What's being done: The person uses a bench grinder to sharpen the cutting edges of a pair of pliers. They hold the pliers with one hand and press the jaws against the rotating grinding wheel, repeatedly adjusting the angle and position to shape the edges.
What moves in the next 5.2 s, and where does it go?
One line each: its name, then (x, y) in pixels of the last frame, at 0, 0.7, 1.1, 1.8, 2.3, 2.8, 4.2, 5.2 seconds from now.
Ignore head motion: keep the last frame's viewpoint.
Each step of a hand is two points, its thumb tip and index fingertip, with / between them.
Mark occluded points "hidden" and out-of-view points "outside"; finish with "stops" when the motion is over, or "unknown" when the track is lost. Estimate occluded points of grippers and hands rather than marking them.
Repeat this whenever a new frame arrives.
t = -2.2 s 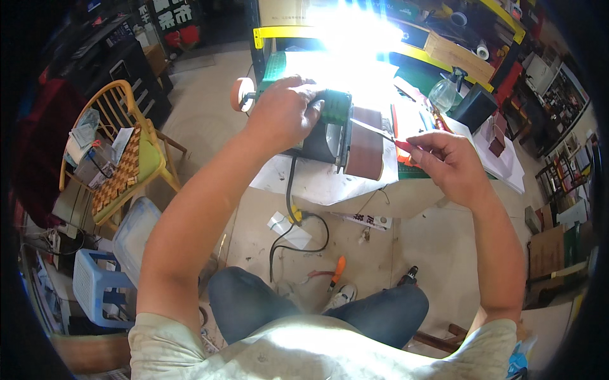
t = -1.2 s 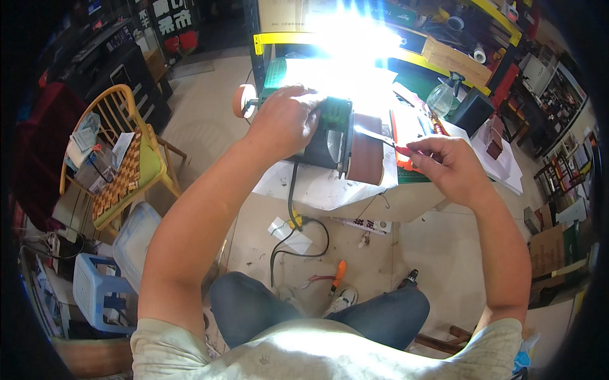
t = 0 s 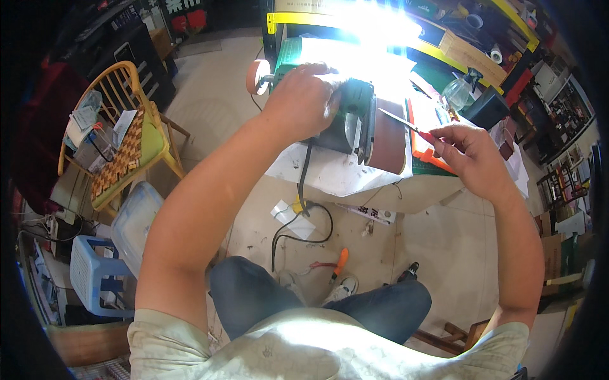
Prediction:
red-handled pliers (pruning shear blade): (420, 132) (415, 137) (415, 137) (424, 141) (418, 140) (411, 137) (413, 140) (447, 153)
right hand: (439, 146)/(430, 137) (431, 153)/(424, 141) (431, 156)/(424, 143) (440, 157)/(433, 147) (433, 158)/(428, 144) (428, 155)/(424, 142) (429, 157)/(424, 144) (463, 161)/(451, 156)

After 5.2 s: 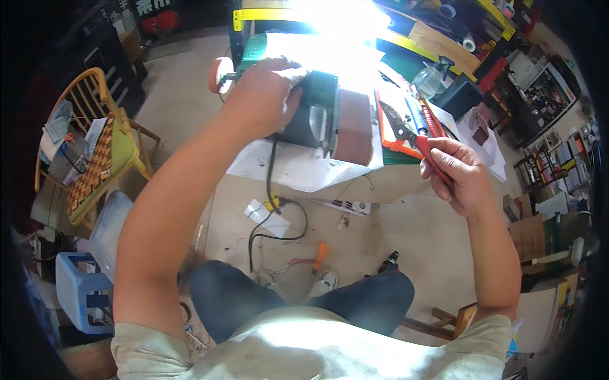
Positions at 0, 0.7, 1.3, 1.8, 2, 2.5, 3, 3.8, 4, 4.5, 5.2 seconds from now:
red-handled pliers (pruning shear blade): (419, 142) (428, 174) (403, 142) (379, 136) (377, 135) (376, 134) (377, 132) (376, 130) (377, 131) (380, 134) (394, 135)
right hand: (435, 148)/(423, 145) (445, 182)/(430, 176) (418, 154)/(406, 143) (398, 152)/(386, 137) (396, 150)/(384, 135) (392, 149)/(383, 134) (395, 146)/(381, 131) (393, 145)/(382, 129) (393, 146)/(385, 131) (396, 147)/(387, 133) (411, 149)/(400, 135)

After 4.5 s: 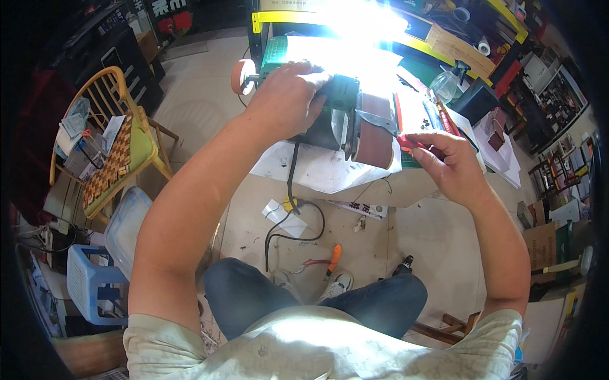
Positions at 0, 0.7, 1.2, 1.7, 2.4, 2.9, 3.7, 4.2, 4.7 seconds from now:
red-handled pliers (pruning shear blade): (400, 138) (413, 139) (415, 138) (405, 136) (400, 134) (411, 138) (418, 139) (429, 137) (443, 178)
right hand: (415, 151)/(406, 138) (429, 153)/(419, 139) (432, 152)/(422, 139) (423, 151)/(413, 136) (417, 149)/(406, 134) (425, 152)/(415, 139) (432, 151)/(422, 141) (444, 149)/(432, 140) (460, 189)/(444, 180)

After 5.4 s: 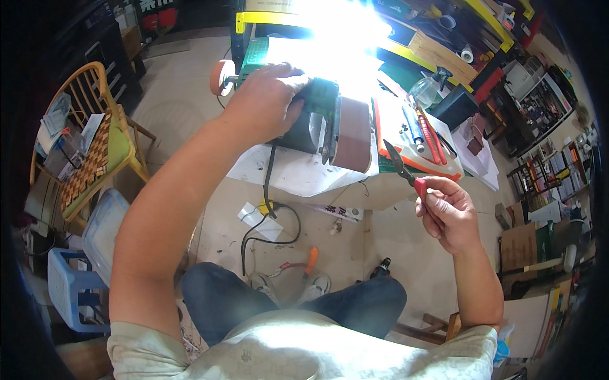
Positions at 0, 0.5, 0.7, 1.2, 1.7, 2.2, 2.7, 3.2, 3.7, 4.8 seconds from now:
red-handled pliers (pruning shear blade): (418, 183) (402, 166) (403, 165) (399, 162) (392, 158) (388, 157) (389, 162) (400, 163) (398, 161) (387, 161)
right hand: (431, 193)/(419, 181) (417, 184)/(410, 167) (420, 183)/(412, 168) (415, 179)/(409, 164) (405, 177)/(400, 161) (404, 176)/(393, 161) (402, 180)/(394, 165) (414, 180)/(406, 166) (415, 181)/(404, 163) (399, 179)/(390, 163)

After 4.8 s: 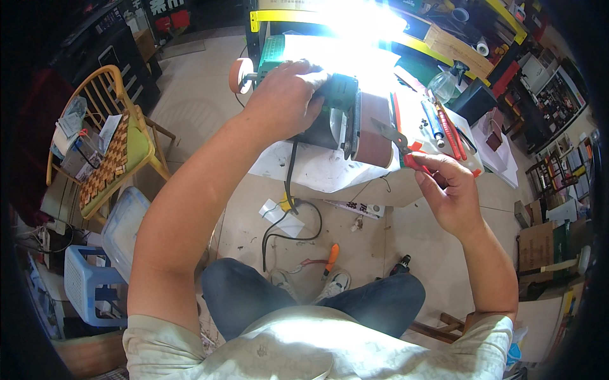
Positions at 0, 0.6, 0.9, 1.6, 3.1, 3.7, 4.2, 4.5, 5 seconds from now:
red-handled pliers (pruning shear blade): (408, 157) (427, 168) (440, 181) (425, 232) (343, 267) (348, 267) (362, 256) (360, 260) (352, 262)
left hand: (314, 96)/(322, 78) (316, 98)/(324, 77) (313, 98)/(324, 73) (310, 97)/(317, 72) (316, 226)/(322, 244) (319, 224)/(325, 231) (348, 236)/(352, 226) (347, 236)/(351, 234) (327, 215)/(335, 221)
right hand: (420, 175)/(411, 159) (441, 184)/(433, 169) (451, 195)/(441, 179) (437, 246)/(428, 232) (357, 278)/(345, 265) (362, 278)/(351, 265) (374, 271)/(365, 252) (375, 266)/(359, 255) (369, 273)/(354, 261)

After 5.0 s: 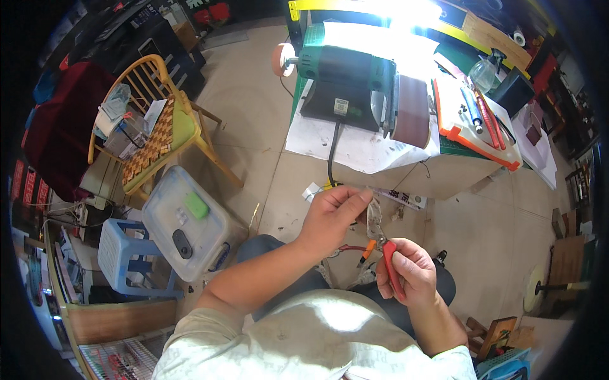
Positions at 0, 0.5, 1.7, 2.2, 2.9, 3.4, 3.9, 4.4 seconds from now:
left hand: (364, 193)/(372, 201) (361, 200)/(367, 195) (372, 211)/(370, 198) (374, 212)/(372, 196) (350, 200)/(368, 195) (355, 200)/(367, 197) (360, 205)/(368, 198) (370, 223)/(369, 197)
right hand: (400, 257)/(387, 243) (398, 255)/(383, 245) (396, 253)/(382, 242) (397, 255)/(386, 241) (382, 255)/(394, 233) (382, 255)/(393, 235) (385, 258)/(395, 232) (383, 258)/(390, 234)

